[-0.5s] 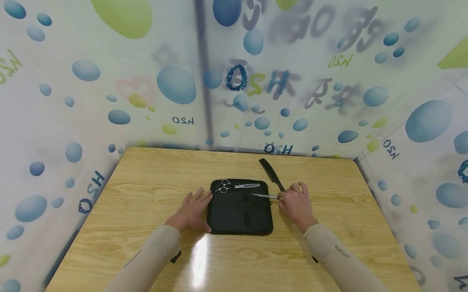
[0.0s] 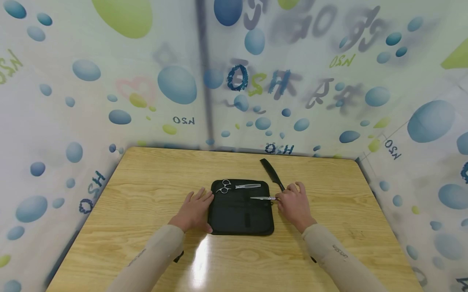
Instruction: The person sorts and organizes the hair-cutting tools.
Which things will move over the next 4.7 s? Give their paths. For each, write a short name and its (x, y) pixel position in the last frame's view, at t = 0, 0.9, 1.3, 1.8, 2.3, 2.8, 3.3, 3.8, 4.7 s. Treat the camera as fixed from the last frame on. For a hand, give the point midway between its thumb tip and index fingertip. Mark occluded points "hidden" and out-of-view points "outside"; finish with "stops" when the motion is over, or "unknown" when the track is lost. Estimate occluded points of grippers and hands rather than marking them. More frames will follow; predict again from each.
silver hair-cutting scissors: (270, 199) (267, 198) (266, 197) (262, 197) (259, 196) (256, 197) (253, 197) stops
right hand: (274, 199) (270, 198) (268, 198) (265, 198) (263, 197) (260, 198) (256, 197) (252, 197) (258, 197)

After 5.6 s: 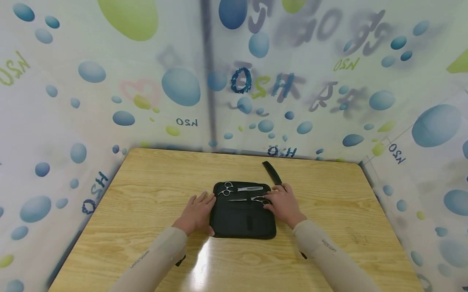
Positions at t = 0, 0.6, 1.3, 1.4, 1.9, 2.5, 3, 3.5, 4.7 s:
right hand: (260, 201) (255, 203) (252, 203) (252, 203) (251, 203) (252, 202) (256, 202) (268, 198) (284, 198)

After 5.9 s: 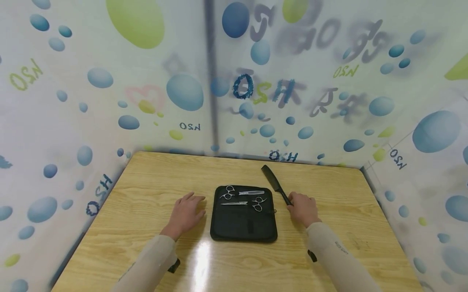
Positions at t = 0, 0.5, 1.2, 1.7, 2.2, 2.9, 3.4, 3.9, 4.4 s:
black comb: (278, 186) (278, 186) (279, 183) (271, 181) (256, 193) (243, 205) (242, 208) (242, 209) (239, 210)
right hand: (285, 204) (285, 203) (286, 202) (284, 198) (273, 199) (264, 206) (262, 204) (261, 204) (259, 208)

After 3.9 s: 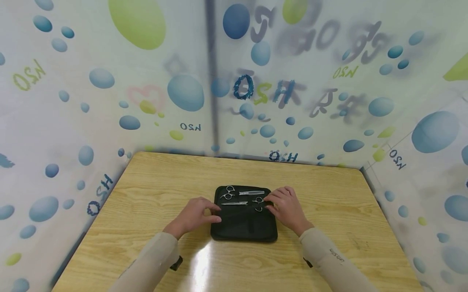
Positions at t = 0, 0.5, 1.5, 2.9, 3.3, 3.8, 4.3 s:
black comb: (242, 208) (239, 210) (233, 213) (216, 219) (216, 220) (219, 221) (222, 222)
left hand: (216, 216) (214, 213) (209, 208) (193, 212) (195, 214) (198, 216) (202, 218)
right hand: (261, 204) (259, 208) (264, 206) (267, 218) stops

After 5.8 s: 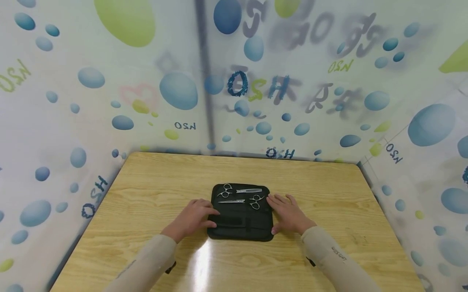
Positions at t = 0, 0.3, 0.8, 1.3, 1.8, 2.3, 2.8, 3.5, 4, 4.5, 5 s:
left hand: (214, 221) (215, 222) (215, 223) (212, 222) (210, 222) (210, 222) (210, 222) (212, 222) (210, 215) (205, 200) (207, 198)

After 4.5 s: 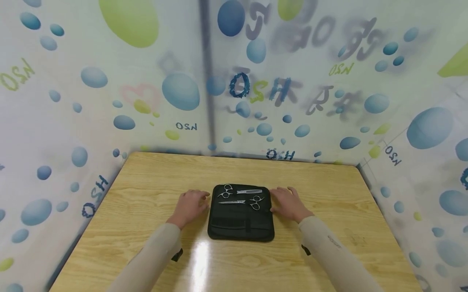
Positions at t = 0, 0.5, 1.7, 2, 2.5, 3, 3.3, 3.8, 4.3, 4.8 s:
left hand: (205, 201) (208, 198) (211, 194) (212, 193) (212, 191) (213, 192) (211, 191) (209, 187) (210, 191) (210, 201)
right hand: (267, 201) (265, 199) (262, 198) (262, 197) (263, 197) (264, 193) (266, 193) (267, 189) (269, 192) (270, 202)

